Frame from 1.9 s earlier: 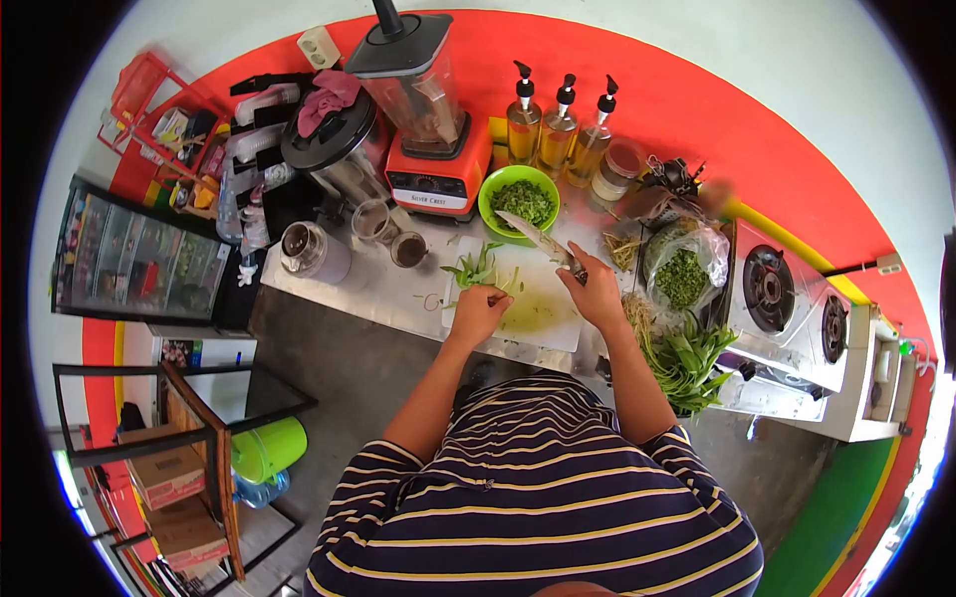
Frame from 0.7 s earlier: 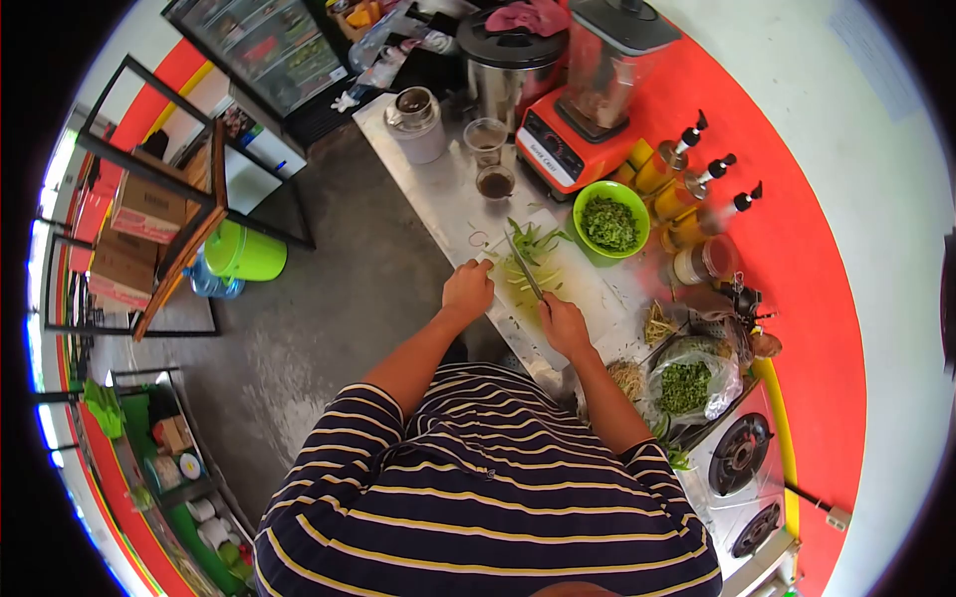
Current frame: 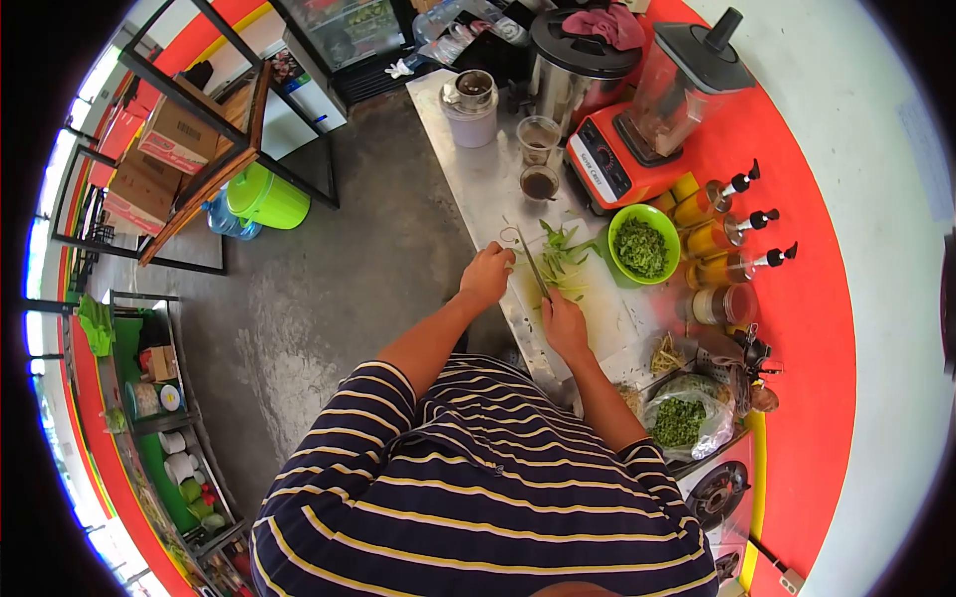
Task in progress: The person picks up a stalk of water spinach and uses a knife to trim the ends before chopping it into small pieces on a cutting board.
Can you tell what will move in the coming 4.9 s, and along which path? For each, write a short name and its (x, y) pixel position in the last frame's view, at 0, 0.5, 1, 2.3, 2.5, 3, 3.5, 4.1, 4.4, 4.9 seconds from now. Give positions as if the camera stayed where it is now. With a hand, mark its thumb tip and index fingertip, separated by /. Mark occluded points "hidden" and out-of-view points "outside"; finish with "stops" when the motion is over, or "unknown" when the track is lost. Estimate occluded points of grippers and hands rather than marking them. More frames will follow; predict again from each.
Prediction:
kitchen knife: (535, 270) (511, 257) (510, 255) (507, 257) (506, 252) (504, 252) (503, 251) (528, 268) (556, 301) (555, 310)
short water spinach stalk: (514, 264) (498, 243) (504, 251) (502, 253) (503, 255) (499, 256) (499, 255) (518, 261) (533, 271) (548, 300)
left hand: (508, 268)/(512, 259) (487, 254)/(494, 246) (484, 259)/(499, 247) (486, 261)/(500, 253) (485, 262)/(498, 253) (486, 260)/(497, 253) (487, 257)/(497, 253) (512, 261)/(516, 256) (523, 274)/(530, 270) (544, 296)/(550, 297)
right hand: (544, 297)/(547, 286) (523, 280)/(527, 269) (523, 287)/(523, 256) (522, 296)/(515, 254) (522, 289)/(513, 248) (516, 293)/(513, 252) (516, 294)/(514, 252) (536, 307)/(543, 268) (545, 327)/(566, 309) (533, 330)/(540, 336)

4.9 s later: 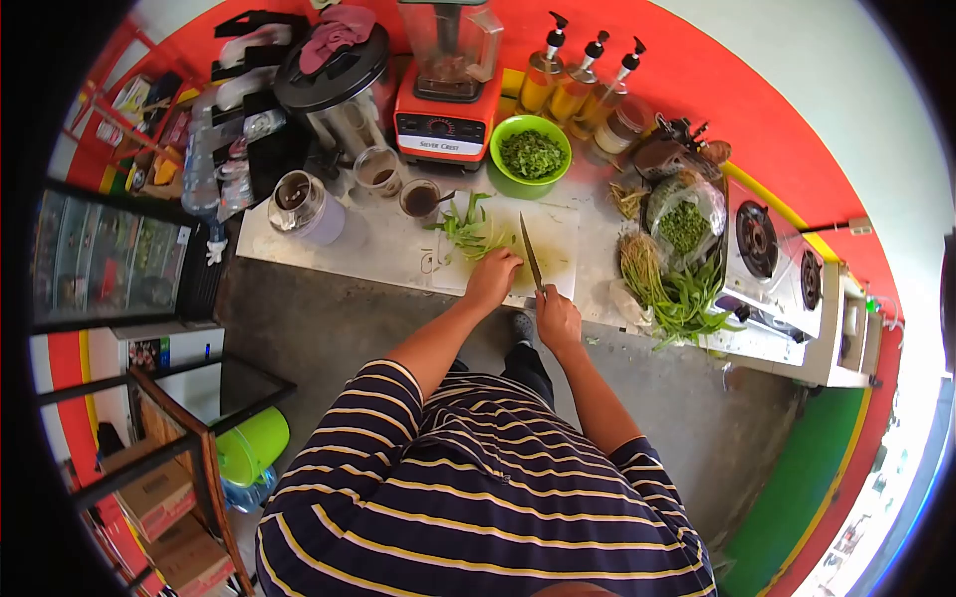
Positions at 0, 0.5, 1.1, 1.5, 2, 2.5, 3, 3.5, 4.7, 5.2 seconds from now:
short water spinach stalk: (521, 263) (533, 259) (527, 261) (526, 258) (522, 261) (520, 261) (519, 257) (518, 257) (543, 269) (542, 270)
left hand: (516, 264)/(520, 259) (529, 258)/(533, 255) (525, 256)/(526, 254) (522, 257)/(522, 254) (515, 260)/(521, 257) (516, 261)/(517, 259) (511, 259)/(513, 257) (514, 261)/(514, 258) (534, 273)/(536, 270) (531, 278)/(535, 271)
right hand: (539, 292)/(546, 289) (540, 297)/(546, 264) (538, 295)/(544, 258) (534, 290)/(540, 256) (535, 294)/(541, 259) (532, 289)/(538, 259) (534, 292)/(536, 260) (529, 288)/(529, 260) (548, 296)/(555, 269) (548, 293)/(556, 266)

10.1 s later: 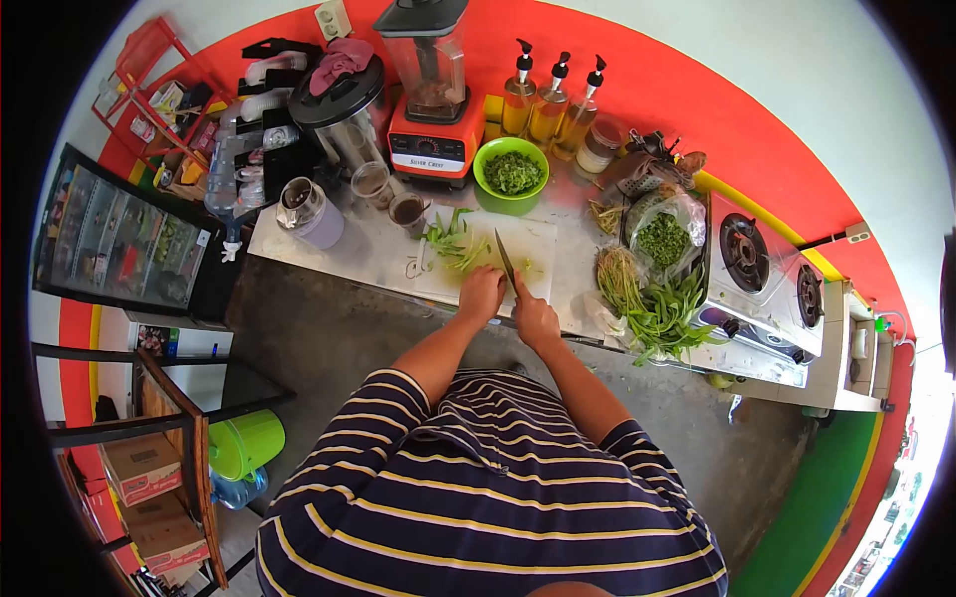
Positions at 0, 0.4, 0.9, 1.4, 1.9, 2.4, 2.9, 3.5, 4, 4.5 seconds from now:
kitchen knife: (508, 266) (517, 259) (525, 275) (535, 280) (537, 273) (524, 268) stops
long water spinach stalk: hidden hidden (472, 257) (482, 250) (510, 283) stops
left hand: (503, 279)/(501, 277) (471, 265)/(469, 259) (467, 270)/(466, 265) (466, 259)/(464, 256) (493, 285)/(499, 277) (493, 284)/(493, 279) stops
right hand: (518, 298)/(518, 265) (523, 292)/(523, 258) (533, 301)/(534, 274) (548, 305)/(550, 301) (547, 303)/(555, 306) (535, 298)/(546, 295) (532, 297)/(545, 293) (538, 289)/(550, 284) (532, 292)/(542, 285) (525, 295)/(538, 290)

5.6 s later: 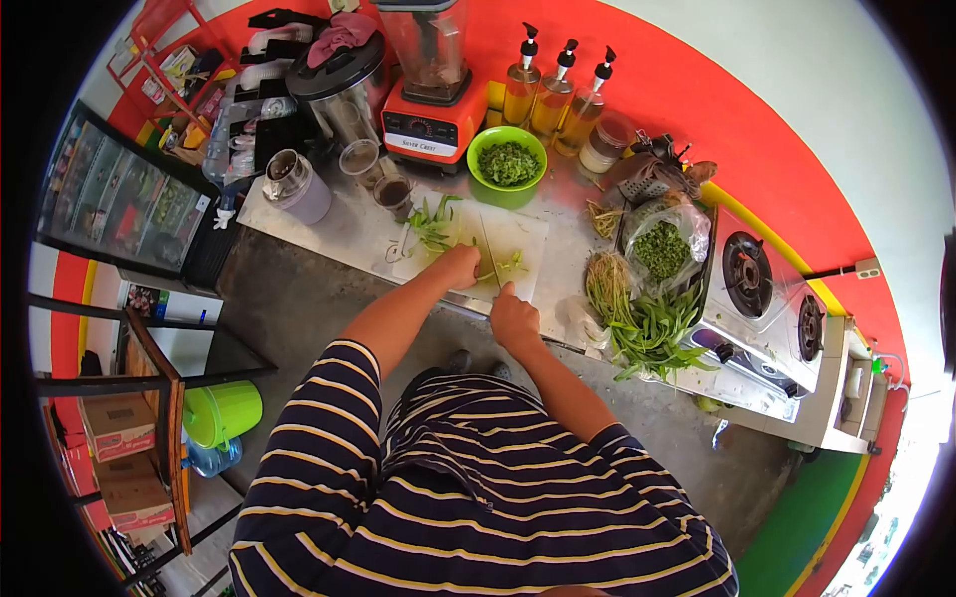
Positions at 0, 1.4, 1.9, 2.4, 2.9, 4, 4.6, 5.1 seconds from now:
kitchen knife: (494, 264) (488, 261) (487, 268) (482, 269) (480, 279) (477, 267) (511, 268) (498, 276)
long water spinach stalk: (488, 275) (479, 279) (475, 278) (477, 278) (476, 279) (468, 280) (491, 265) (483, 274)
left hand: (470, 276)/(472, 273) (471, 280)/(442, 225) (472, 279)/(444, 225) (472, 278)/(445, 226) (471, 278)/(443, 225) (470, 275)/(439, 225) (491, 265)/(481, 254) (479, 274)/(479, 273)
right hand: (494, 298)/(509, 295) (498, 327)/(510, 294) (494, 332)/(509, 300) (485, 337)/(501, 310) (487, 340)/(500, 321) (489, 316)/(498, 304) (514, 306)/(528, 298) (501, 315)/(515, 311)

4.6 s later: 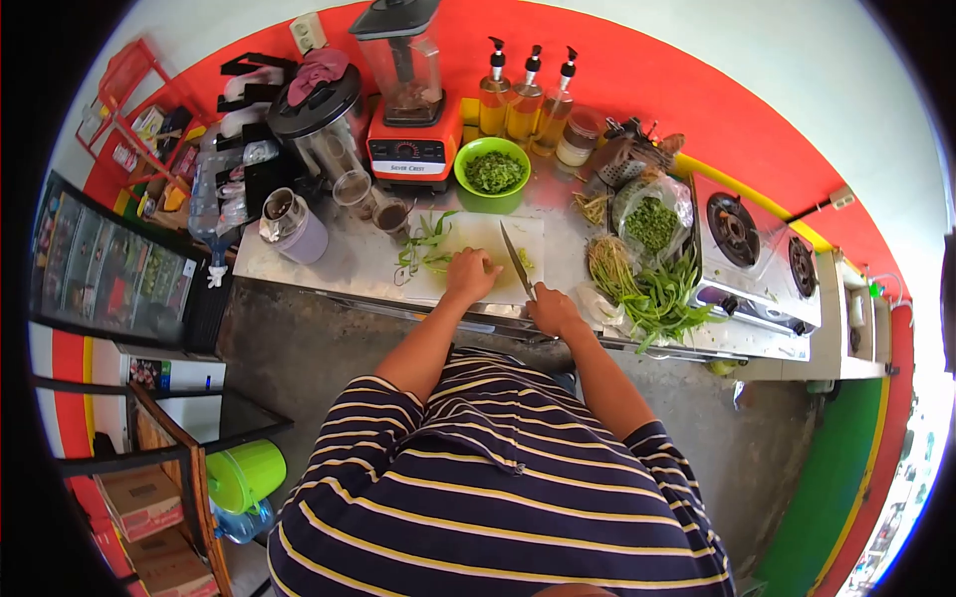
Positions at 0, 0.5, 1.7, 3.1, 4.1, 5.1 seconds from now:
kitchen knife: (518, 267) (508, 277) (490, 268) stops
long water spinach stalk: (497, 269) (492, 279) (487, 283) (453, 269) (484, 284) (485, 281)
left hand: (497, 269)/(486, 260) (488, 279)/(488, 278) (486, 284)/(485, 280) (439, 278)/(443, 275) (472, 285)/(473, 278) (466, 291)/(477, 279)
right hand: (528, 302)/(539, 292) (518, 313)/(530, 307) (504, 314)/(513, 298) (503, 306)/(516, 303) (511, 312)/(521, 306) (510, 309)/(517, 298)

